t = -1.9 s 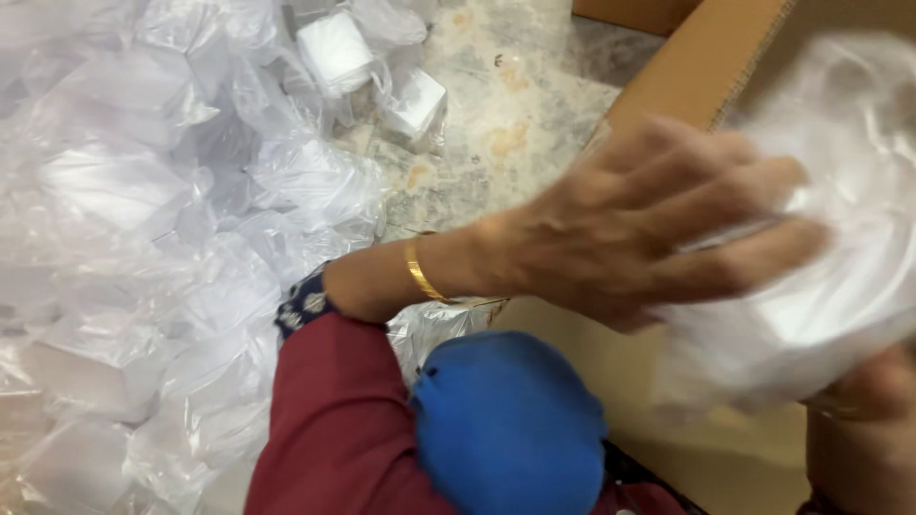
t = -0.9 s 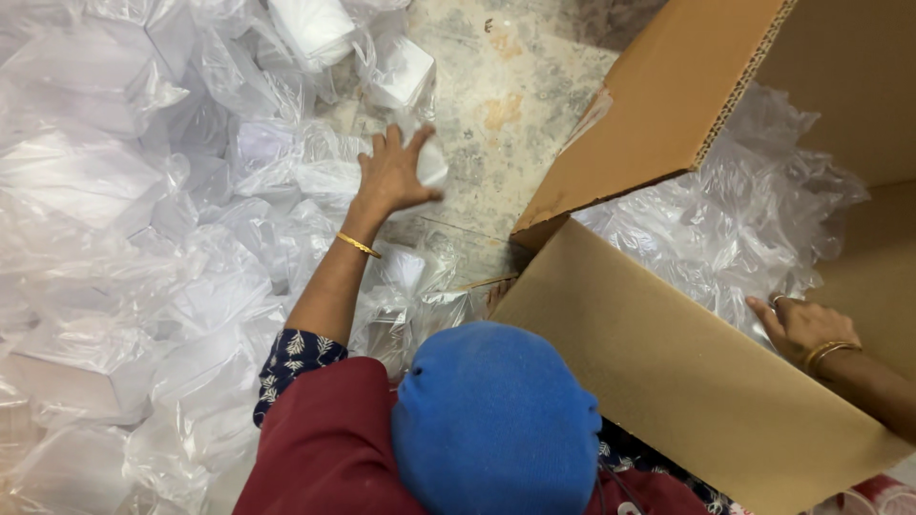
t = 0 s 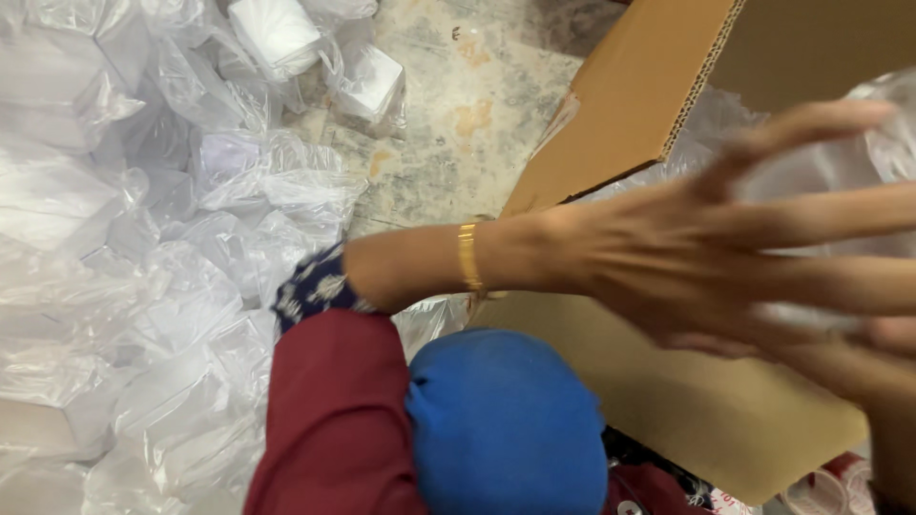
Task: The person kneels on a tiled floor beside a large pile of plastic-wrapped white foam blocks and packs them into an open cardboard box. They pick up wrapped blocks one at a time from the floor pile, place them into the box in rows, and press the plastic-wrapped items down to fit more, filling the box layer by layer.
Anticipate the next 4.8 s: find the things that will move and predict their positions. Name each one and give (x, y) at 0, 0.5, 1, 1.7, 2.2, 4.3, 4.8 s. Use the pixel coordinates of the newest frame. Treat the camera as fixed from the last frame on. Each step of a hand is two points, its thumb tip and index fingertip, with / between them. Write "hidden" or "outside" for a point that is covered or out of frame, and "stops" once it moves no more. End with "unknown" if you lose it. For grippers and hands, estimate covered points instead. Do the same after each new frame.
plastic-wrapped white block: (852, 215) (793, 255) (800, 272) (812, 268) (827, 263) hidden hidden
plastic-wrapped white block: (368, 82) (366, 84) (365, 106) (720, 274) (822, 174) hidden hidden
plastic-wrapped white block: (275, 33) (275, 33) (275, 33) (275, 33) (275, 33) (385, 88) (724, 202)
left hand: (751, 309)/(847, 311) (409, 116)/(384, 47) (392, 134)/(365, 73) (643, 307)/(686, 336) (630, 238)/(649, 180) (391, 136)/(363, 60) unknown
right hand: (743, 347)/(792, 246) (758, 274)/(761, 203) (743, 309)/(749, 231) (784, 382)/(913, 252) (911, 124)/(915, 132) (654, 188)/(711, 145) (654, 318)/(783, 209)

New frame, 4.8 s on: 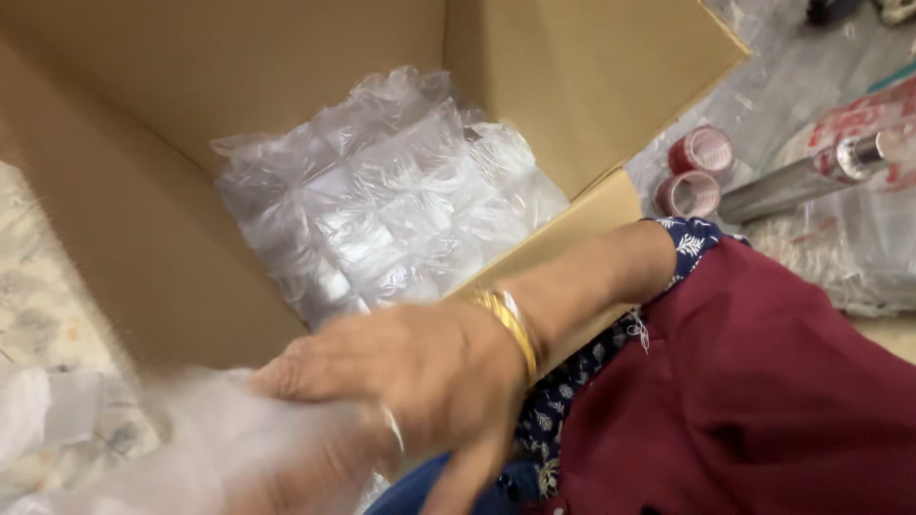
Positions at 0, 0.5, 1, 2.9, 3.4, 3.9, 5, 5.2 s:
plastic-wrapped white block: (243, 443) (387, 235) (459, 130) hidden hidden hidden hidden hidden
plastic-wrapped white block: (50, 408) (50, 408) (50, 408) (51, 391) hidden hidden (322, 321) (365, 326)

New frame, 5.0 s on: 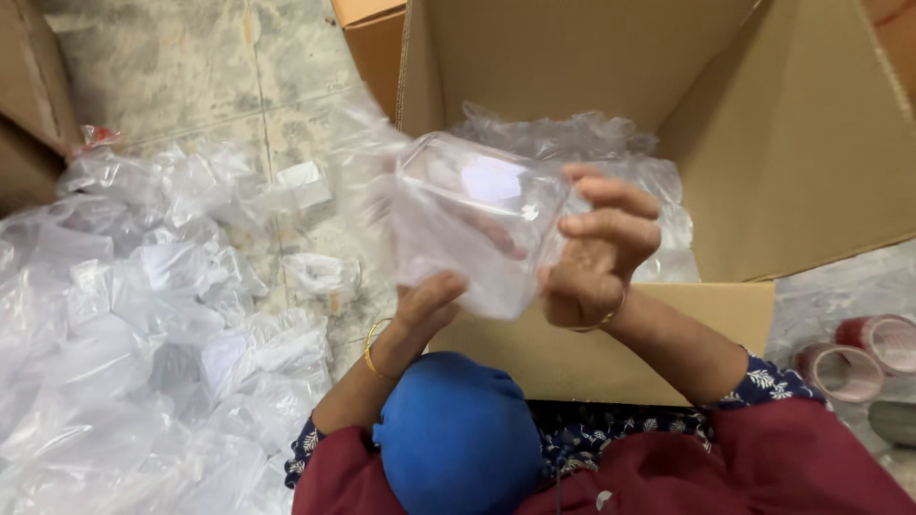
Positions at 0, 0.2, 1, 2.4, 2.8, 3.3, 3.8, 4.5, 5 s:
plastic-wrapped white block: (472, 222) (496, 239) (536, 219) hidden hidden hidden hidden hidden hidden
plastic-wrapped white block: hidden hidden hidden (263, 298) (263, 298) (271, 317) (482, 216) (469, 252) hidden
plastic-wrapped white block: (322, 276) (322, 276) (322, 276) (322, 276) (322, 276) (322, 276) (322, 276) (325, 284) (392, 242)
left hand: (456, 290)/(443, 204) (472, 284)/(455, 173) (483, 225)/(498, 223) (514, 259)/(512, 266) (319, 231)/(263, 219) (330, 291)/(273, 257) (503, 259)/(485, 209) (328, 293)/(323, 265) (367, 285)/(367, 282)
right hand: (534, 272)/(544, 264) (588, 239)/(600, 243) (544, 265)/(555, 178) unknown

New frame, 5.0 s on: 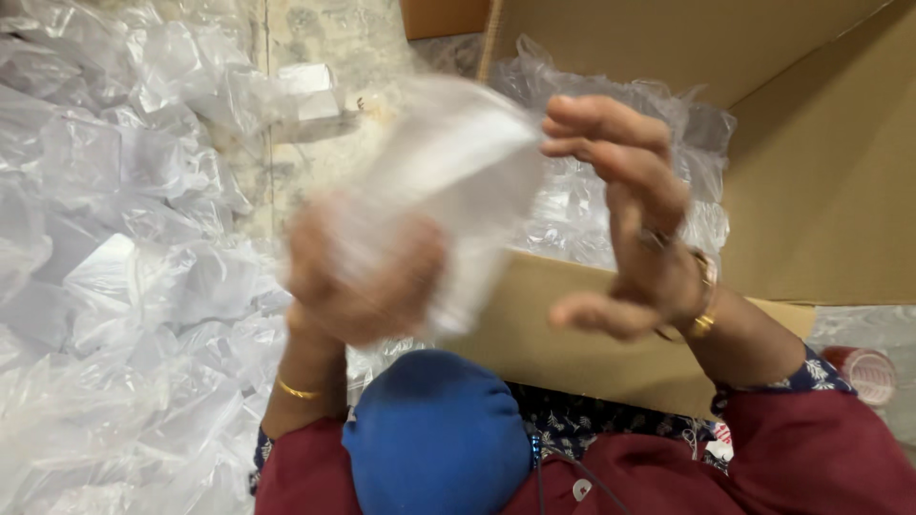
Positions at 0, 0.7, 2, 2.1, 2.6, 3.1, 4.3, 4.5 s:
plastic-wrapped white block: (437, 193) (559, 217) (531, 166) (528, 167) (510, 178) (521, 168) hidden hidden
plastic-wrapped white block: hidden (283, 279) (283, 279) (283, 279) (283, 279) (311, 248) (303, 227) (217, 156)
left hand: (403, 238)/(411, 239) (550, 274)/(533, 175) (538, 257)/(529, 239) (511, 291)/(512, 302) (236, 250)/(161, 244) (347, 252)/(299, 205) (353, 228)/(293, 186) (339, 173)/(219, 143)
right hand: (550, 294)/(586, 155) (599, 170)/(587, 163) (487, 184)/(482, 147) (488, 198)/(481, 156) (482, 203)/(483, 169) (483, 205)/(481, 157) (491, 142)/(500, 102) (486, 134)/(500, 92)

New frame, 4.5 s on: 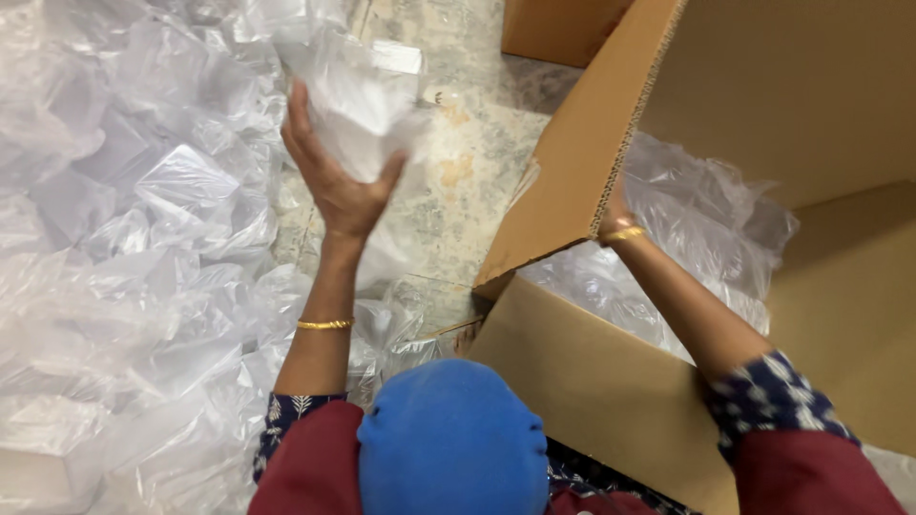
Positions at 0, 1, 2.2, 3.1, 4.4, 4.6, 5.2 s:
plastic-wrapped white block: (375, 257) (377, 251) (796, 293) (727, 269) (668, 263) (669, 235) (609, 286)
left hand: (411, 160)/(309, 94) (394, 274)/(393, 215) (695, 439)/(733, 172) (702, 367)/(802, 266) (628, 319)/(723, 261) (642, 295)/(674, 220) (620, 289)/(643, 217)
right hand: (556, 166)/(583, 130) (551, 145)/(573, 106) (725, 303)/(798, 172) (795, 241)/(734, 201) (674, 261)/(684, 223) (690, 230)/(709, 212) (609, 331)/(601, 257)

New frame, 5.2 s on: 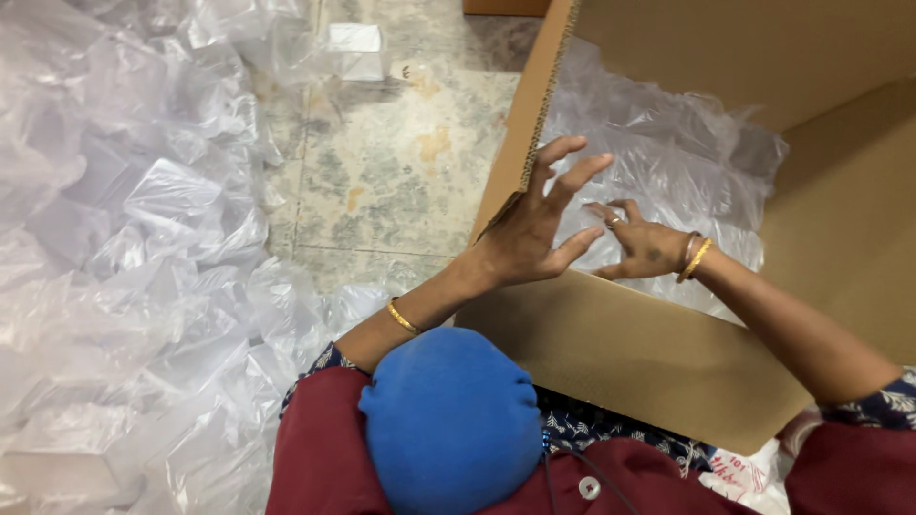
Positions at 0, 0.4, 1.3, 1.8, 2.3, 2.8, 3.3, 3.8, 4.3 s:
plastic-wrapped white block: (598, 236) (600, 237) (628, 207) (624, 205) (605, 223) (599, 235) (599, 254) (585, 199) (608, 190)
left hand: (595, 235)/(603, 160) (595, 233)/(602, 158) (608, 260)/(634, 169) (606, 250)/(647, 176) (584, 266)/(620, 199) (595, 283)/(593, 216) (582, 285)/(586, 292) (573, 280)/(549, 162) (543, 246)/(543, 144)
right hand: (601, 280)/(588, 208) (594, 274)/(577, 222) (662, 192)/(626, 174) (644, 212)/(635, 167) (627, 233)/(624, 164) (615, 263)/(627, 184) (678, 196)/(652, 192) (656, 207)/(678, 167) (657, 226)/(700, 195)

